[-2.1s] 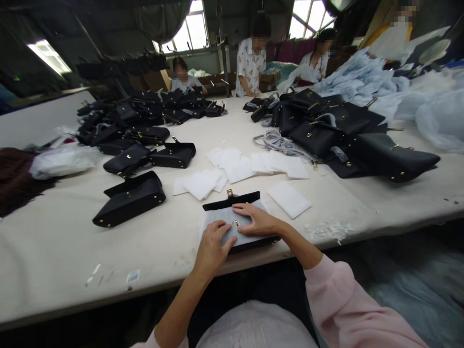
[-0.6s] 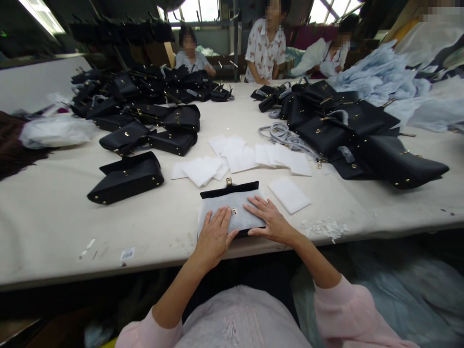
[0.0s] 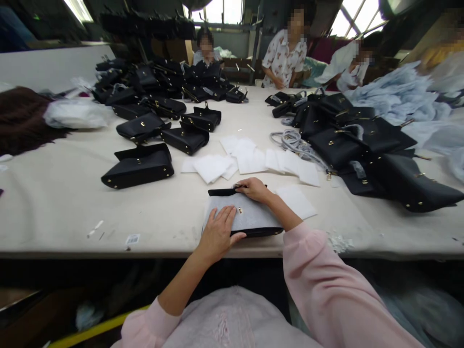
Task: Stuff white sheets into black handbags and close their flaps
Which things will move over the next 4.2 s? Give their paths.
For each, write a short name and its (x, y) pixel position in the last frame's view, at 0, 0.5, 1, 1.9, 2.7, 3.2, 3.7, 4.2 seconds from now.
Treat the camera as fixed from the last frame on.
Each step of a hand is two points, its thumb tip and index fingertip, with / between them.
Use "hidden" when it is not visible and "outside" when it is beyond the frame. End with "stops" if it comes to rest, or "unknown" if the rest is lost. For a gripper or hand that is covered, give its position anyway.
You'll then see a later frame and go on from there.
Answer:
left hand: (244, 232)/(238, 209) (246, 235)/(241, 211) (245, 234)/(240, 211) (245, 235)/(240, 211) (245, 234)/(244, 210) (245, 234)/(244, 212) (244, 234)/(246, 217) (245, 234)/(245, 219)
right hand: (238, 190)/(234, 186) (244, 207)/(236, 206) (247, 211)/(236, 209) (259, 223)/(243, 218) (257, 221)/(242, 219) (244, 215)/(241, 215) (242, 216)/(241, 215) (241, 211)/(245, 215)

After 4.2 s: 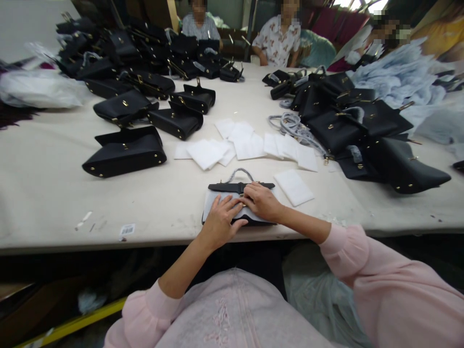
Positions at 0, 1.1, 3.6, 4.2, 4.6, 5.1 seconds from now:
black handbag with white protective sheet: (241, 204) (242, 202) (269, 195) (261, 192) (238, 200) (249, 204)
right hand: (241, 197)/(245, 202) (244, 197)/(246, 198) (272, 233)/(286, 194) (269, 221)/(269, 202) stops

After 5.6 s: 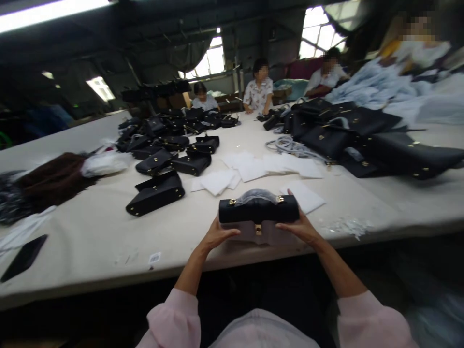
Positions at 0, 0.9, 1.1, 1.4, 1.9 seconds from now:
black handbag with white protective sheet: (258, 218) (254, 216) (256, 212) stops
left hand: (240, 231)/(232, 208) (237, 226)/(230, 219) (238, 225)/(230, 215) (239, 225)/(228, 212) (242, 229)/(233, 217)
right hand: (278, 225)/(292, 191) (300, 214)/(301, 214) (299, 207)/(298, 207) (296, 195)/(293, 197) (300, 195)/(286, 191)

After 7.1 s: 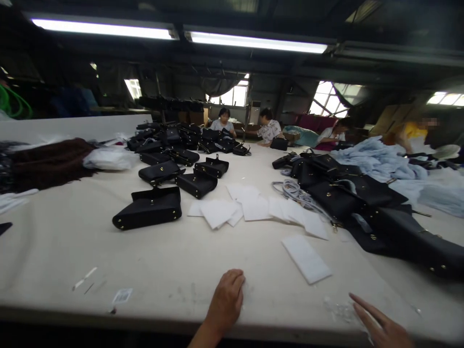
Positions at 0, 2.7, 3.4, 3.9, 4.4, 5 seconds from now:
black handbag with gold clasp: (149, 209) (149, 209) (152, 208) (179, 251) (262, 329) (268, 306)
left hand: (236, 290)/(246, 279) (217, 263)/(224, 253) (152, 223)/(154, 214) (174, 281)/(180, 281) outside/(242, 337) (254, 322)/(255, 298)
right hand: (355, 305)/(348, 295) (334, 252)/(334, 247) (308, 303)/(304, 280) (294, 290)/(293, 277) (292, 283)/(284, 288) (306, 286)/(291, 280)

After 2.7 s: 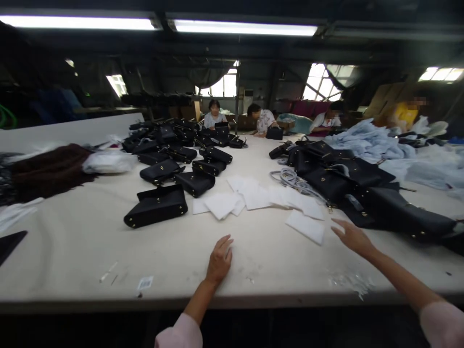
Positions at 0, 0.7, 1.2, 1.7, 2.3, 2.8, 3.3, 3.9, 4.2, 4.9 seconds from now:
black handbag with gold clasp: (157, 206) (160, 205) (192, 239) (270, 292) (274, 274) (282, 280) (279, 274) (275, 278) (277, 270) (270, 270)
left hand: (226, 248)/(232, 239) (161, 219)/(162, 211) (190, 265)/(196, 265) (251, 318)/(254, 301) (263, 289)/(263, 270) (266, 313)/(267, 302) (256, 298)/(262, 284) (255, 287)/(260, 286) (246, 291)/(253, 285) (246, 272)/(240, 271)
right hand: (329, 229)/(329, 226) (307, 273)/(304, 255) (295, 264)/(294, 254) (293, 255)/(287, 261) (305, 257)/(292, 255) (305, 253)/(296, 262) (301, 258)/(296, 268) (262, 270)/(258, 265) (236, 259)/(232, 256) (292, 259)/(287, 264)

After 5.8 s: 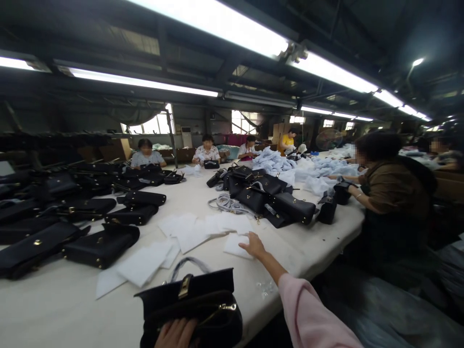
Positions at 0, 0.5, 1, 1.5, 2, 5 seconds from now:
black handbag with gold clasp: (192, 311) (191, 311) (189, 310) (188, 309) (190, 322) (202, 326)
white foam sheet: (239, 246) (245, 254) (211, 280) (203, 269) (179, 304) hidden
right hand: (242, 246)/(245, 236) (241, 251)/(247, 244) (216, 287)/(213, 283) (204, 281)/(202, 277) (197, 303)/(192, 306) unknown

